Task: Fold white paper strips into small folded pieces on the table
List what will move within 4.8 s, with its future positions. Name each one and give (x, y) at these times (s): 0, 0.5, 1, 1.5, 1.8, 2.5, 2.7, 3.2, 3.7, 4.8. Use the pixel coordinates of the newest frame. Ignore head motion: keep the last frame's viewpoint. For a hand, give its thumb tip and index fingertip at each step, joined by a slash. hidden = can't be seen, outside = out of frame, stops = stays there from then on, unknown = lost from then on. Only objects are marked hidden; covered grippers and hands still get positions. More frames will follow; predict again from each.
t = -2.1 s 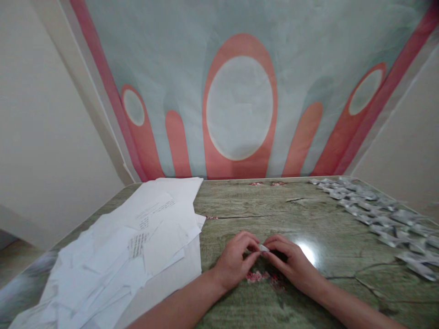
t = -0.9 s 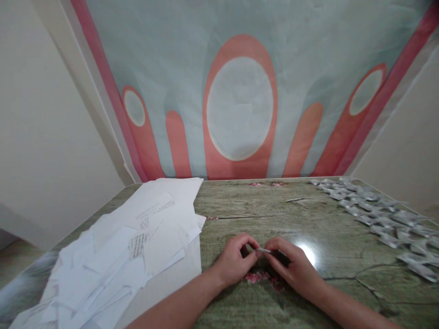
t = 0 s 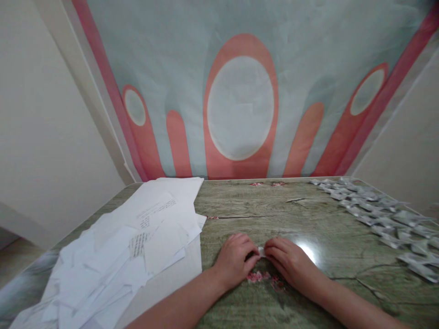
small folded white paper piece: (261, 251) (262, 252) (261, 252) (262, 252) (262, 252) (261, 250) (261, 251) (262, 254) (260, 249) (255, 238)
left hand: (259, 260)/(259, 257) (261, 258)/(263, 258) (261, 253)/(259, 254) (260, 252)/(257, 252) (259, 252)/(256, 249) (261, 253)/(259, 248) (261, 255)/(260, 249) (263, 259)/(261, 253) (258, 252)/(261, 248) (254, 241)/(255, 245)
right hand: (268, 256)/(265, 259) (268, 256)/(265, 260) (266, 252)/(269, 259) (265, 251)/(269, 255) (266, 251)/(269, 254) (264, 252)/(264, 251) (264, 253)/(265, 253) (264, 255)/(266, 258) (262, 251)/(261, 255) (257, 240)/(260, 249)

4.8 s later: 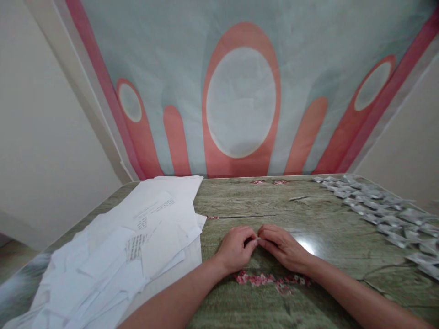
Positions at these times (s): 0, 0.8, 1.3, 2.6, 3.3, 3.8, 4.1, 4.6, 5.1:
left hand: (257, 242)/(258, 247) (256, 234)/(255, 242) (255, 232)/(253, 237) (254, 234)/(253, 236) (254, 235)/(253, 237) (257, 238)/(257, 236) (255, 241)/(256, 236) (253, 241)/(256, 241) (255, 241)/(256, 241)
right hand: (260, 241)/(263, 250) (262, 236)/(265, 244) (263, 234)/(264, 241) (265, 231)/(264, 234) (264, 234)/(263, 235) (262, 237)/(261, 240) stops

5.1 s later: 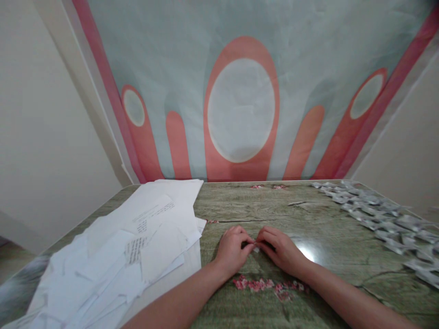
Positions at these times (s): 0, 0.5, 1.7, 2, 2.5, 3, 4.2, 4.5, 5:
small folded white paper piece: (257, 249) (257, 237) (256, 231) (256, 231) (256, 235) (253, 232) outside outside outside
left hand: (254, 246)/(256, 246) (253, 236)/(253, 239) (249, 230)/(248, 233) (250, 232)/(250, 233) (251, 235)/(254, 235) (249, 234)/(251, 230) stops
right hand: (260, 244)/(259, 247) (262, 238)/(263, 242) (268, 227)/(265, 231) (266, 231)/(264, 231) (263, 235)/(262, 237) (262, 233)/(261, 236) outside outside outside

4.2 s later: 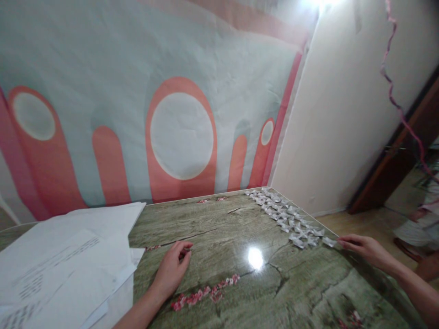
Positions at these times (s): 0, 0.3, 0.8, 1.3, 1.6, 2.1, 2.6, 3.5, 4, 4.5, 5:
small folded white paper piece: (330, 242) (326, 241) (327, 241) (290, 241) stops
white lined paper slip: hidden hidden hidden hidden hidden hidden (94, 305) (80, 320) (174, 289) (199, 267) (199, 261)
left hand: (190, 251)/(193, 247) (191, 252)/(193, 248) (191, 252)/(193, 248) (191, 252)/(194, 249) (190, 255)/(195, 251) (139, 290)/(144, 268) (97, 317)/(96, 297) (87, 306)/(82, 322) (177, 259)/(175, 271) (202, 281)/(197, 271) (191, 264)/(192, 273)
right hand: (340, 244)/(336, 242) (337, 241)/(333, 241) (338, 242)/(335, 242) (334, 234)/(330, 232) (282, 243)/(277, 243) (205, 282)/(205, 288) (206, 278)/(204, 285) (205, 275)/(205, 283) (213, 270)/(200, 257) (213, 269)/(209, 274) (210, 255)/(209, 262)

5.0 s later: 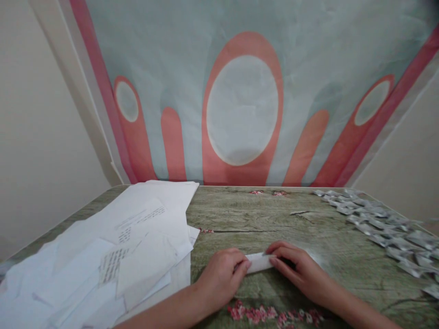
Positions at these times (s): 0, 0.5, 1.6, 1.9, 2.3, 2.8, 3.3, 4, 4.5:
white lined paper slip: (259, 262) (260, 259) (253, 260) (253, 260) (252, 258) (252, 257) (252, 258) (249, 255) (247, 252)
left hand: (248, 263)/(249, 273) (265, 297)/(263, 268) (268, 319)/(263, 270) (267, 315)/(262, 270) (269, 320)/(262, 268) (269, 317)/(260, 266) unknown
right hand: (273, 260)/(271, 268) (269, 255)/(271, 265) (272, 258)/(268, 253) (271, 258)/(268, 253) (271, 255)/(269, 252) (270, 267)/(264, 247) (269, 265)/(263, 246) (268, 268)/(256, 259) (265, 274)/(255, 265)

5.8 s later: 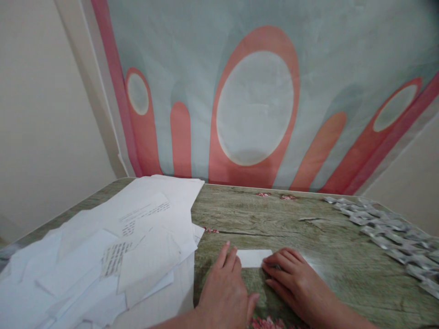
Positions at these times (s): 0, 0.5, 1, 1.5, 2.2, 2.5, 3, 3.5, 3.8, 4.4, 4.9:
white lined paper slip: (253, 258) (252, 258) (254, 258) (253, 258) (254, 260) (252, 264) (248, 254) (245, 256) (250, 256) (248, 250) (248, 246)
left hand: (261, 295)/(243, 270) (260, 297)/(243, 270) (257, 294)/(241, 269) (255, 291)/(241, 272) (249, 278)/(249, 259) (246, 270)/(249, 251) (242, 258)/(247, 247) (243, 258)/(246, 247) (249, 262)/(250, 252) (236, 251)/(246, 241) (240, 258)/(253, 256)
right hand: (268, 280)/(262, 274) (267, 288)/(259, 270) (279, 275)/(275, 271) (274, 269)/(262, 257) (265, 264)/(259, 251) (265, 261)/(261, 259) (261, 261)/(251, 248) (260, 263)/(252, 258) (260, 261)/(256, 265) (262, 259)/(256, 261) (264, 260)/(249, 254)

